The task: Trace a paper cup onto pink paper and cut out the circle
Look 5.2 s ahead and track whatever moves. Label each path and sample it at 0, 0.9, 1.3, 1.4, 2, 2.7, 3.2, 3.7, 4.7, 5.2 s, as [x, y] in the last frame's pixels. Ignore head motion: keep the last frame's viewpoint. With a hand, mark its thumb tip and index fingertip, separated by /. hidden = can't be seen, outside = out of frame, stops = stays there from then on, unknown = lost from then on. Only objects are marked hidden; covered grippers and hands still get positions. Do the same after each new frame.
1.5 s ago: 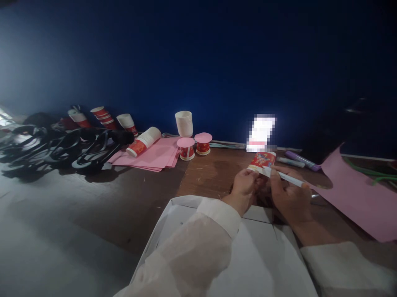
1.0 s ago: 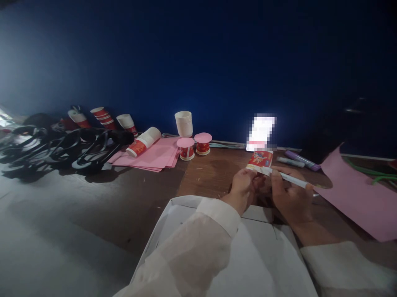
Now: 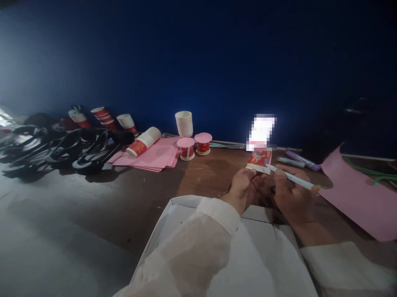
red and white cut-down paper cup: [260, 160] [261, 160] [261, 160] [261, 160] [263, 160] [262, 160] [262, 160] [251, 154] [254, 155] [256, 155]
white marker with orange end: [294, 179] [291, 179] [294, 179] [293, 179] [291, 178] [290, 178] [292, 178] [289, 179] [283, 180] [284, 180]
left hand: [260, 170]/[258, 168] [261, 168]/[255, 170] [260, 168]/[259, 169] [260, 169]/[257, 170] [260, 171]/[256, 170] [260, 171]/[256, 170] [261, 170]/[257, 169] [253, 165]/[248, 166] [255, 166]/[253, 167] [256, 167]/[254, 167]
right hand: [279, 170]/[273, 169] [275, 171]/[271, 168] [278, 170]/[273, 167] [277, 170]/[272, 168] [274, 170]/[271, 167] [274, 171]/[270, 169] [277, 170]/[273, 166] [276, 171]/[271, 167] [269, 173]/[264, 168] [268, 172]/[264, 169]

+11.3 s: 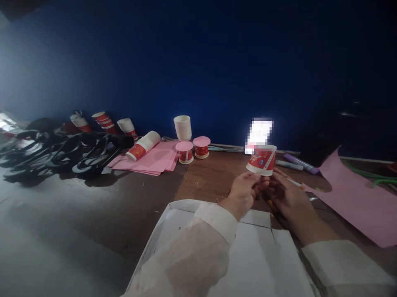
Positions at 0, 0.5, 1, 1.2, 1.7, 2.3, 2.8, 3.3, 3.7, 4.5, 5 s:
red and white cut-down paper cup: [262, 160] [261, 160] [260, 160] [260, 160] [256, 159] [254, 160] [254, 162] [255, 164] [258, 164] [253, 164] [254, 164]
white marker with orange end: hidden [288, 181] [287, 182] [287, 181] [283, 180] [288, 179] [284, 180] [283, 181] [278, 181] stops
left hand: [261, 172]/[262, 173] [258, 173]/[261, 172] [261, 172]/[261, 173] [261, 173]/[261, 173] [256, 171]/[257, 172] [249, 170]/[251, 170] [248, 170]/[252, 169] [247, 171]/[251, 170] [249, 171]/[252, 170] [254, 169]/[252, 171] [256, 169]/[254, 171]

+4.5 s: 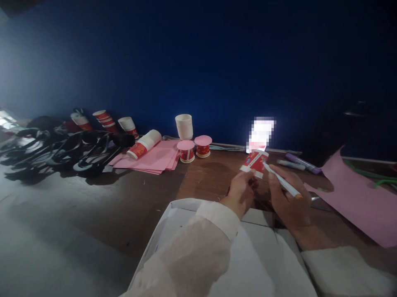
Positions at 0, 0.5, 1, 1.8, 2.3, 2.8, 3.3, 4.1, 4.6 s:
right hand: [272, 176]/[268, 165] [269, 175]/[265, 168] [269, 175]/[265, 168] [269, 175]/[264, 168] [268, 175]/[264, 169] [268, 175]/[264, 170] stops

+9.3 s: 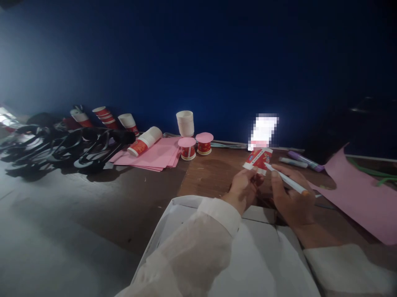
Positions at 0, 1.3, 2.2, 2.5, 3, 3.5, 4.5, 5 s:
right hand: [274, 173]/[270, 166] [274, 172]/[271, 166] [274, 172]/[271, 165] [275, 172]/[271, 167] [272, 173]/[268, 169] [278, 171]/[274, 164] [268, 174]/[264, 170] [267, 175]/[263, 171]

